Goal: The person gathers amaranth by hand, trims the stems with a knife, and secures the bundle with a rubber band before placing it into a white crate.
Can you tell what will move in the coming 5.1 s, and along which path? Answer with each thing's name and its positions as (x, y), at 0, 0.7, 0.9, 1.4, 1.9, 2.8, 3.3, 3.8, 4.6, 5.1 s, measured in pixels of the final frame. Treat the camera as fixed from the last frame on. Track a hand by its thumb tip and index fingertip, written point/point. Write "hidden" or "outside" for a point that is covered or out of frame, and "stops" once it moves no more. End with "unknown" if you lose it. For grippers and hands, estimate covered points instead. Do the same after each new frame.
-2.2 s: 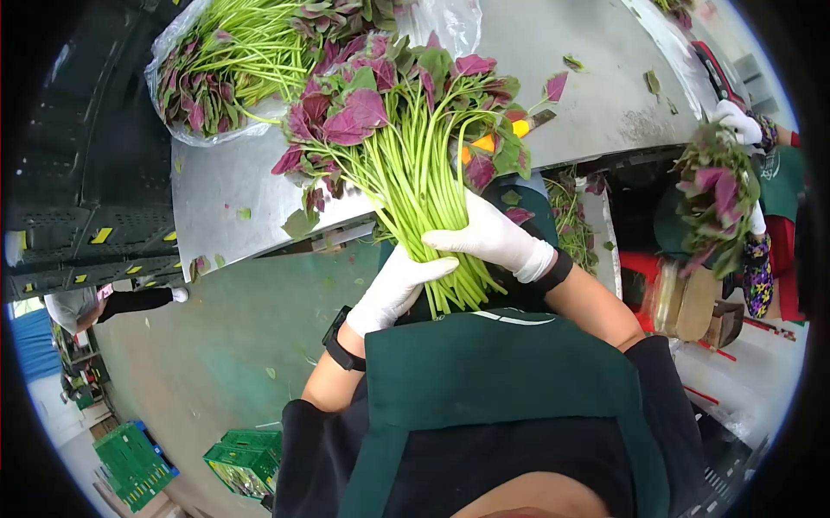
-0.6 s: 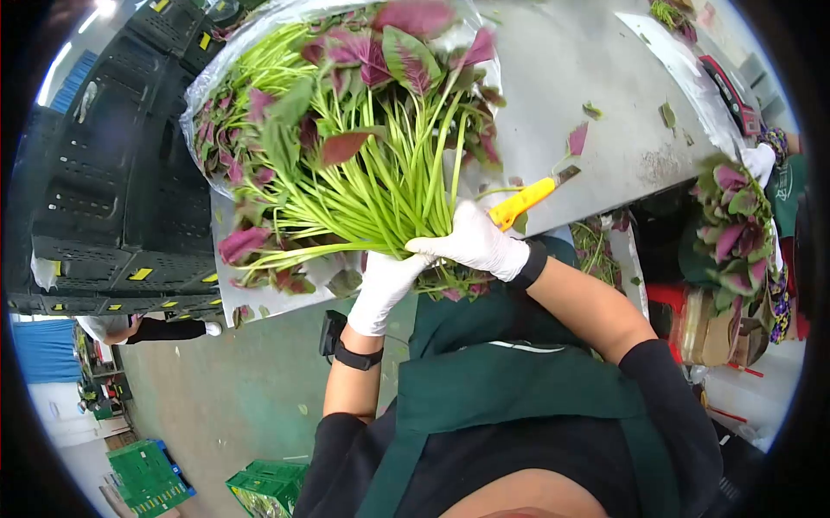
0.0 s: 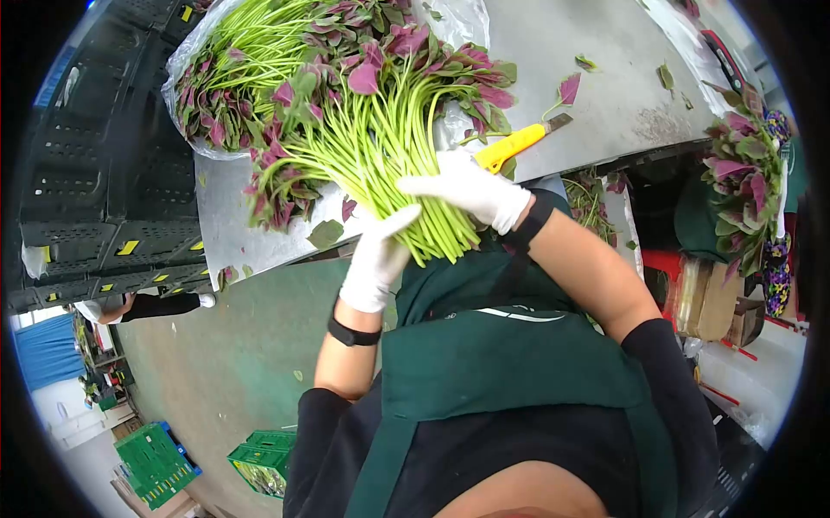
left hand: (412, 209)/(410, 175) (415, 235)/(430, 196) (428, 234)/(440, 196) (434, 238)/(439, 195) (432, 239)/(440, 196) (431, 230)/(450, 193) (435, 221)/(450, 203) (448, 217)/(449, 198) (451, 216)/(454, 203) (456, 214)/(455, 201)
right hand: (402, 182)/(392, 170) (427, 183)/(445, 161) (412, 165)/(400, 133) (401, 189)/(395, 182) (399, 182)/(397, 176) (567, 144)/(577, 138) (439, 248)/(460, 239) (343, 130)/(349, 118) (381, 120)/(383, 106) (368, 92)/(378, 86)

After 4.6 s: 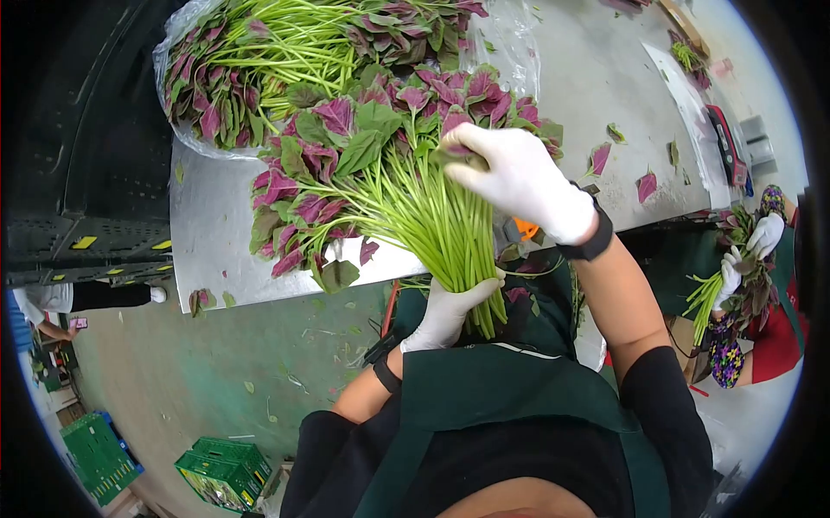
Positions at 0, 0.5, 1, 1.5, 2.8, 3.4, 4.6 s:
right hand: (457, 173)/(457, 154) (432, 127)/(442, 121) (477, 138)/(474, 134) (509, 116)/(500, 128) (632, 237)/(640, 240) (514, 211)/(516, 196) (377, 209)/(385, 187)

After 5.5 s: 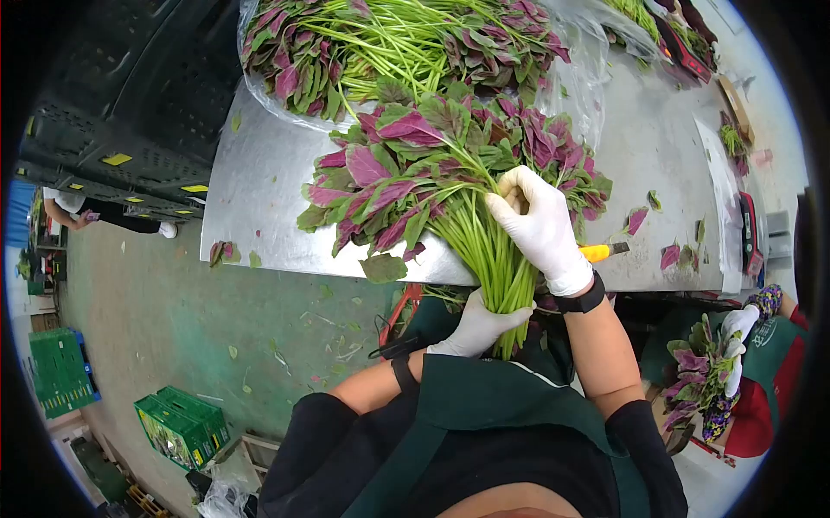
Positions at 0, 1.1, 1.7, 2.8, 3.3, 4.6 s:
left hand: (528, 310)/(526, 293) (516, 322)/(526, 294) (517, 326)/(524, 296) (517, 325)/(521, 296) (518, 326)/(525, 293) (446, 250)/(462, 220)
right hand: (490, 201)/(503, 194) (555, 273)/(554, 277) (544, 268)/(559, 265) (587, 347)/(581, 347) (588, 322)/(572, 321) (640, 303)/(651, 290)

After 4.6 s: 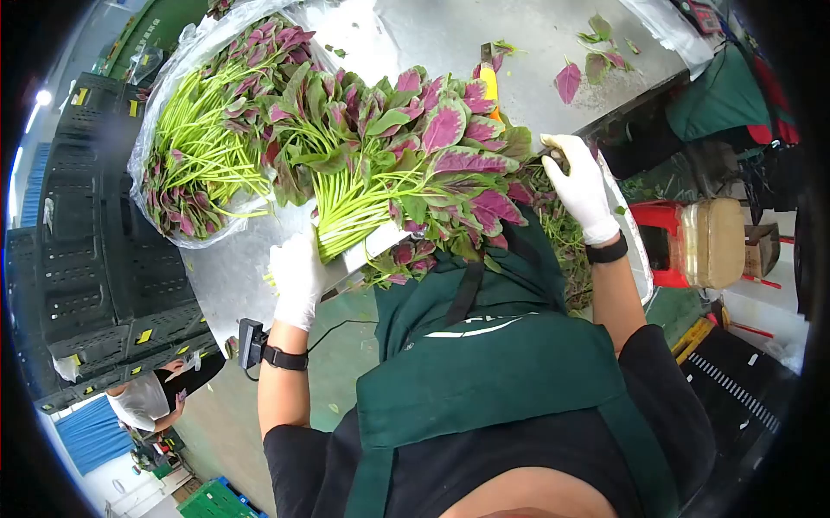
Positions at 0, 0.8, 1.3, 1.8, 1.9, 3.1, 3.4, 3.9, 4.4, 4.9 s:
left hand: (322, 258)/(310, 232) (313, 253)/(307, 233) (311, 252)/(305, 229) (313, 253)/(308, 230) (313, 250)/(307, 231) stops
right hand: (549, 161)/(548, 138) (378, 165)/(379, 156) (400, 185)/(401, 178) (411, 138)/(409, 125) (379, 180)/(375, 163) (302, 134)/(299, 129) (323, 128)/(322, 123) (377, 91)/(377, 87) (574, 143)/(581, 144) (342, 131)/(329, 118)

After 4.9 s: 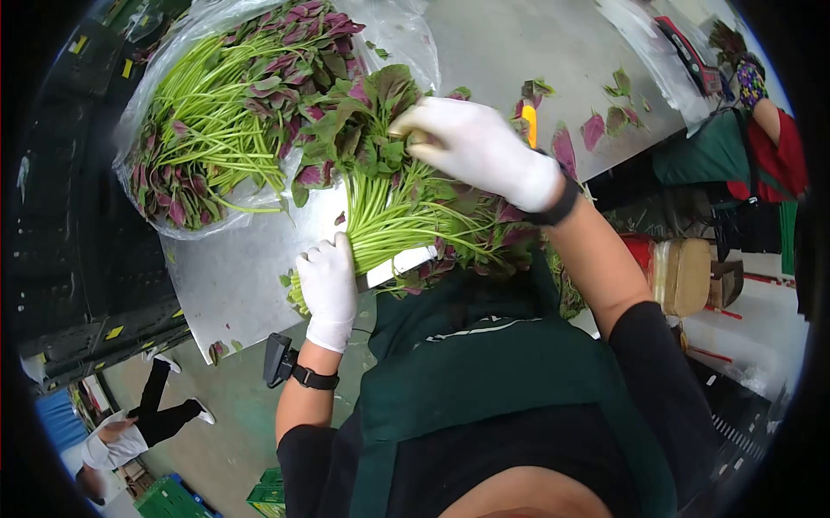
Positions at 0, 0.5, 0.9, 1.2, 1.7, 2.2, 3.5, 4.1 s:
purple amaranth leaf: hidden (374, 113) (384, 208) (472, 75) hidden hidden hidden hidden
right hand: (420, 147)/(408, 130) (383, 119)/(393, 133) (396, 186)/(389, 180) (472, 80)/(473, 72) (368, 110)/(366, 96) (386, 82)/(392, 95) (640, 255)/(647, 243) (359, 187)/(347, 178)

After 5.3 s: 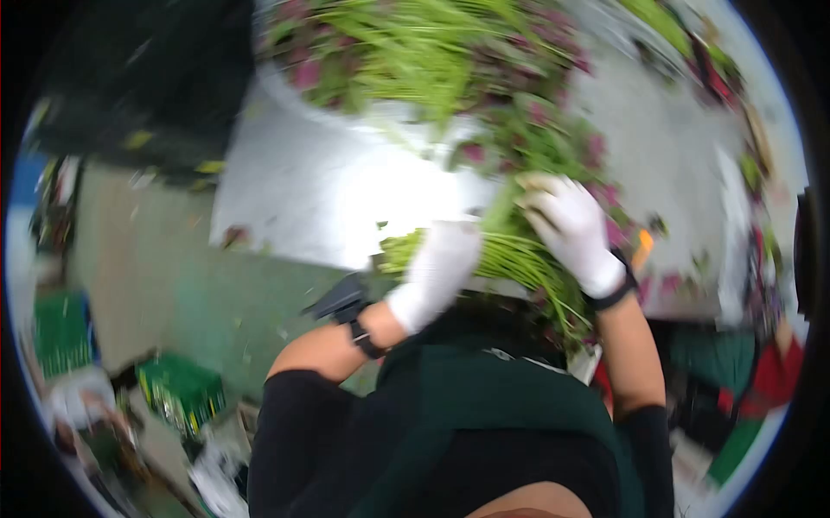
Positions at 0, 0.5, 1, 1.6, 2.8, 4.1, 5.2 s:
left hand: (459, 242)/(459, 242) (469, 245)/(463, 232) (470, 243)/(467, 239) (439, 267)/(463, 239) (445, 289)/(466, 266) (447, 290)/(464, 266) (440, 291)/(460, 265)
right hand: (531, 212)/(533, 203) (626, 157)/(623, 150) (661, 304)/(662, 292) (608, 351)/(616, 340) (633, 335)/(643, 327) (588, 308)/(594, 307) (644, 312)/(653, 296)

